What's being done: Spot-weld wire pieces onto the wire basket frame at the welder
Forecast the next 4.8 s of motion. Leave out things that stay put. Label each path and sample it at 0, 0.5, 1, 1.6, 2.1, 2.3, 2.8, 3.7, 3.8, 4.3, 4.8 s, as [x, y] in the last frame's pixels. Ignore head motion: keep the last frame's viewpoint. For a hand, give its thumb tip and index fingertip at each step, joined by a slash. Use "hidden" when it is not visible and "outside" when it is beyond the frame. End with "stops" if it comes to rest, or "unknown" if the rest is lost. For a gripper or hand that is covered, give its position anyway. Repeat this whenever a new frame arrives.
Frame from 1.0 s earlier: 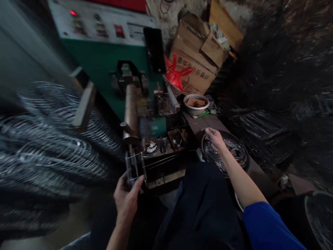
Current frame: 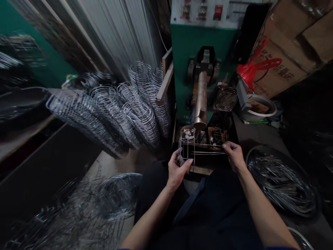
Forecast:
wire basket frame: [188, 149] [189, 144] [190, 144] [176, 181] [179, 168] [187, 158] [189, 145] [191, 143] [190, 143] [190, 141] [190, 139]
left hand: [191, 159]/[183, 149] [192, 155]/[183, 145] [193, 151]/[184, 142] [173, 181]/[166, 155] [184, 179]/[177, 164] [191, 164]/[181, 149] [194, 154]/[183, 141] [195, 151]/[185, 138] [195, 153]/[184, 139] [192, 152]/[183, 138] [193, 147]/[183, 134]
right hand: [222, 145]/[229, 151] [221, 141]/[228, 147] [221, 138]/[227, 146] [215, 175]/[214, 169] [220, 165]/[221, 165] [221, 150]/[224, 155] [214, 138]/[223, 143] [215, 134]/[222, 139] [220, 135]/[224, 138] [216, 137]/[221, 144] [214, 135]/[221, 140]

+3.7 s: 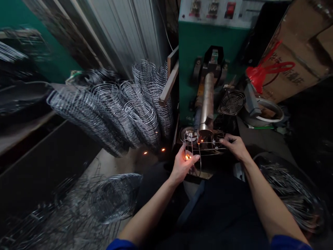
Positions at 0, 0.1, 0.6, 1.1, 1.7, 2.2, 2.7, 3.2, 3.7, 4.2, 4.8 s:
wire basket frame: [194, 147] [193, 148] [192, 146] [192, 143] [193, 143] [203, 213] [203, 221] [200, 202] [202, 201] stops
left hand: [198, 157]/[187, 142] [198, 160]/[187, 143] [195, 158]/[185, 142] [196, 153]/[185, 138] [196, 151]/[187, 137] [179, 211]/[182, 216] [194, 175]/[198, 169] [189, 154]/[191, 153] [189, 146]/[191, 147] stops
right hand: [220, 140]/[227, 145] [225, 141]/[228, 144] [220, 143]/[226, 150] [218, 140]/[225, 146] [219, 138]/[225, 145] [229, 176]/[224, 167] [213, 175]/[209, 167] [207, 154]/[204, 151] [207, 146]/[205, 147] stops

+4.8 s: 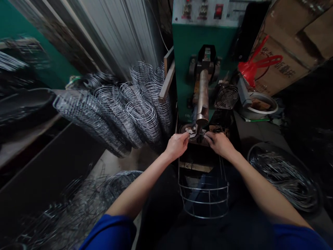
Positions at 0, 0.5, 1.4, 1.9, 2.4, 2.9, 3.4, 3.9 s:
wire basket frame: [203, 187] [204, 186] [208, 188] [198, 171] [190, 160] [184, 158] [178, 148] [176, 142]
left hand: [188, 138]/[189, 141] [188, 137]/[190, 141] [182, 165]/[182, 153] [191, 179]/[186, 169] [193, 176]/[182, 170] [190, 173]/[179, 167] [186, 164]/[175, 160] [184, 157]/[174, 153]
right hand: [205, 137]/[205, 139] [204, 137]/[205, 140] [228, 160]/[224, 157] [285, 211]/[284, 215] [288, 231]/[290, 237] [216, 158]/[210, 156] [203, 150]/[198, 147] [200, 142]/[196, 141]

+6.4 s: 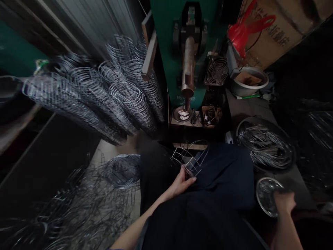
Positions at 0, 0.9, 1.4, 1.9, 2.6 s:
wire basket frame: [187, 160] [173, 138] [169, 128] [165, 121] [165, 118]
left hand: [194, 176]/[190, 163] [175, 145]/[170, 138] [169, 134]/[165, 128] [166, 127]/[161, 122] [165, 119]/[162, 117]

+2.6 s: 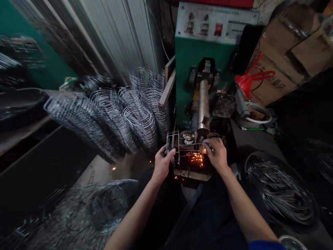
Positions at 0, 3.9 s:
left hand: [175, 149]/[171, 144] [182, 182]/[176, 164]

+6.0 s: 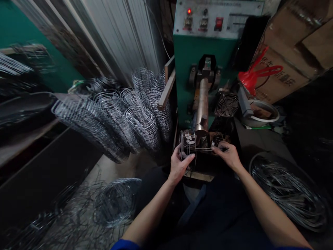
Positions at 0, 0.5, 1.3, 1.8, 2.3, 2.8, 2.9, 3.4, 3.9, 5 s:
wire basket frame: [189, 146] [189, 143] [189, 142] [189, 145] [188, 147] [187, 156] [186, 158] [188, 161] [189, 157] [190, 152]
bent wire piece: hidden hidden hidden hidden hidden [270, 150] [255, 144] [208, 165] [207, 160] [205, 153]
left hand: [194, 155]/[184, 144] [194, 151]/[185, 141] [194, 149]/[186, 140] [193, 156]/[185, 142] [193, 155]/[186, 141] [190, 175]/[182, 157] [190, 176]/[181, 158] [192, 177]/[183, 161] [193, 172]/[184, 157] [194, 162]/[185, 149]
right hand: [212, 148]/[222, 154] [212, 145]/[221, 151] [212, 144]/[221, 150] [253, 156]/[256, 156] [271, 166]/[270, 164] [279, 157]/[273, 156] [271, 153]/[263, 153] [219, 156]/[227, 163] [215, 152]/[223, 159] [215, 143]/[223, 150]

